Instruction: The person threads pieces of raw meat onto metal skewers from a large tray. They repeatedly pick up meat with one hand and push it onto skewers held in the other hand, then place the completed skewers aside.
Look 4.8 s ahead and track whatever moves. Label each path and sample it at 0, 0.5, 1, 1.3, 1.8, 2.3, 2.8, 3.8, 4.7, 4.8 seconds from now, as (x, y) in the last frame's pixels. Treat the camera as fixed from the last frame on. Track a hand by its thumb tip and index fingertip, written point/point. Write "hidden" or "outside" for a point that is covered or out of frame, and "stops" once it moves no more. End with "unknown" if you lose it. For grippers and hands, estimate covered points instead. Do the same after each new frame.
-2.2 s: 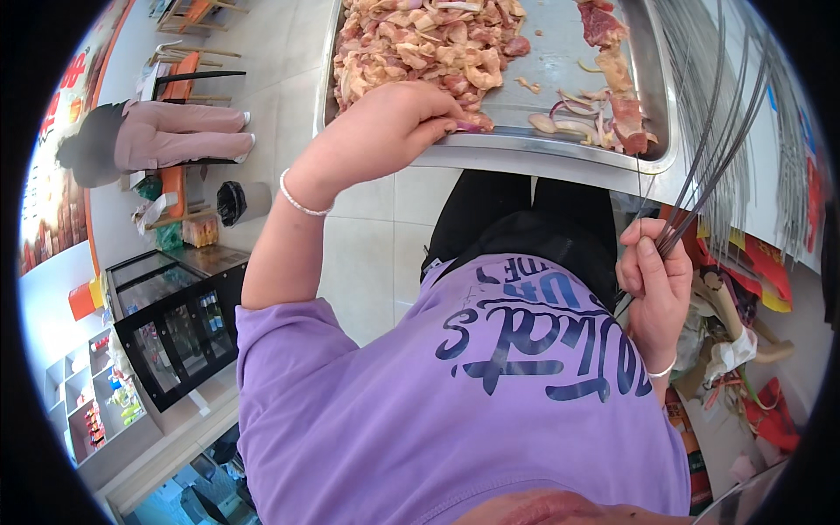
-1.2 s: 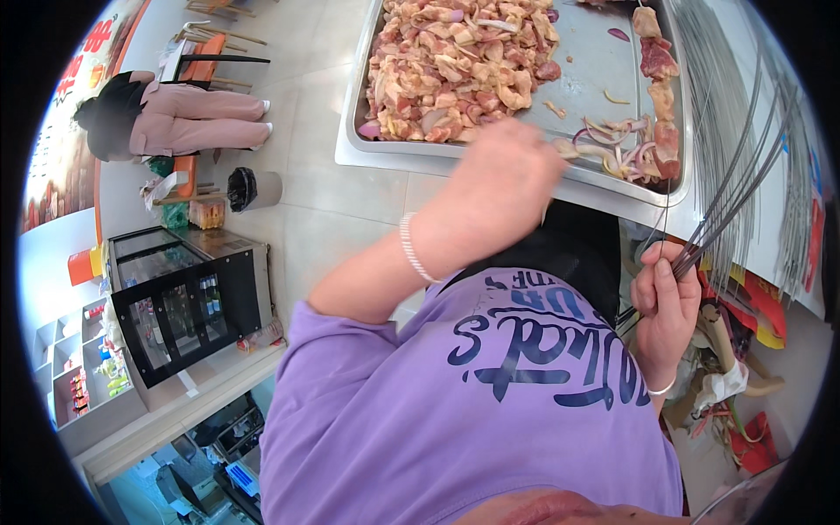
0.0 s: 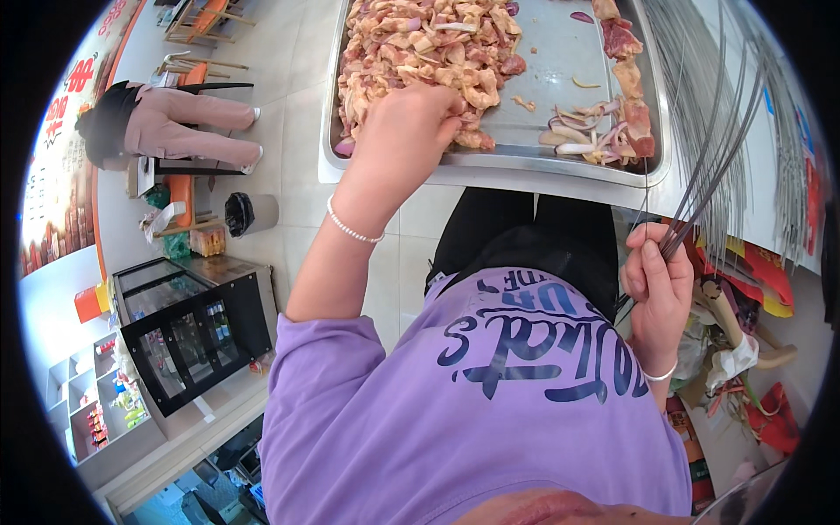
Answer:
metal skewer threaded with meat: (629, 79) (636, 72) (613, 84) (585, 93) (566, 94) (570, 95) (522, 112) (500, 120) stops
small bunch of bare metal skewers: (706, 188) (713, 188) (699, 185) (671, 176) (657, 183) (662, 189) (626, 178) (620, 157) (631, 146) (631, 148)
left hand: (454, 120)/(452, 113) (577, 128)/(569, 113) (476, 108)/(480, 96) (451, 111)/(453, 97) (409, 102)/(413, 94) (412, 109)/(415, 101) (371, 63)/(397, 48) (408, 44)/(432, 32) (431, 58)/(459, 51) (433, 57)/(465, 50)
right hand: (651, 243)/(635, 238) (656, 243)/(640, 239) (643, 243)/(628, 239) (627, 239)/(609, 237) (619, 241)/(602, 240) (619, 246)/(604, 244) (599, 252)/(586, 253) (597, 251)/(585, 253) (606, 245)/(593, 245) (604, 245)/(591, 245)

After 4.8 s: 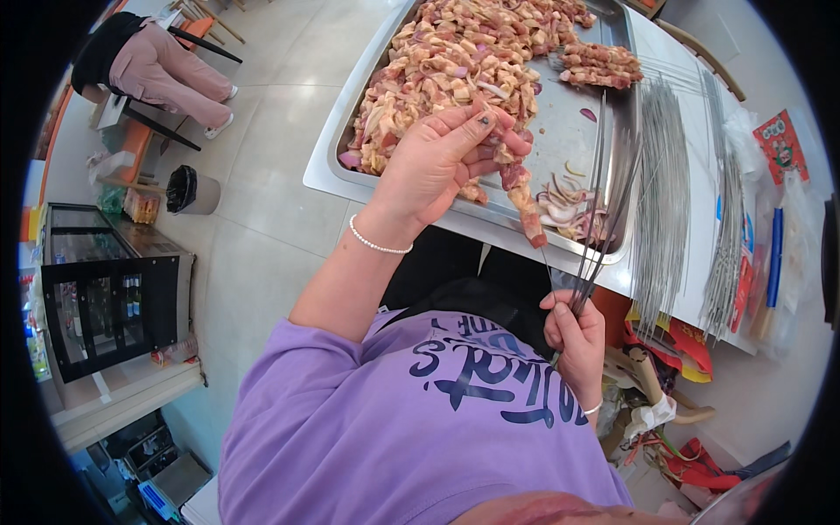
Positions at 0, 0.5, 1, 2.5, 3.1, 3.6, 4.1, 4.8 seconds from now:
metal skewer threaded with meat: (517, 184) (517, 180) (513, 175) (606, 90) (599, 70) (619, 75) (604, 76) (599, 74)
small bunch of bare metal skewers: (598, 230) (597, 227) (593, 226) (661, 113) (683, 49) (700, 102) (657, 39) (668, 32)
left hand: (483, 112)/(506, 116) (476, 97)/(506, 99) (481, 100)/(511, 115) (489, 115)/(502, 98) (502, 149)/(516, 132) (487, 139)/(508, 127) (478, 134)/(499, 121) (478, 134)/(497, 120)
right hand: (558, 304)/(546, 303) (557, 304)/(545, 303) (549, 297)/(537, 296) (680, 201)/(671, 199) (708, 83)/(701, 72) (691, 152)/(680, 151) (676, 98)/(676, 102) (680, 79)/(685, 81)

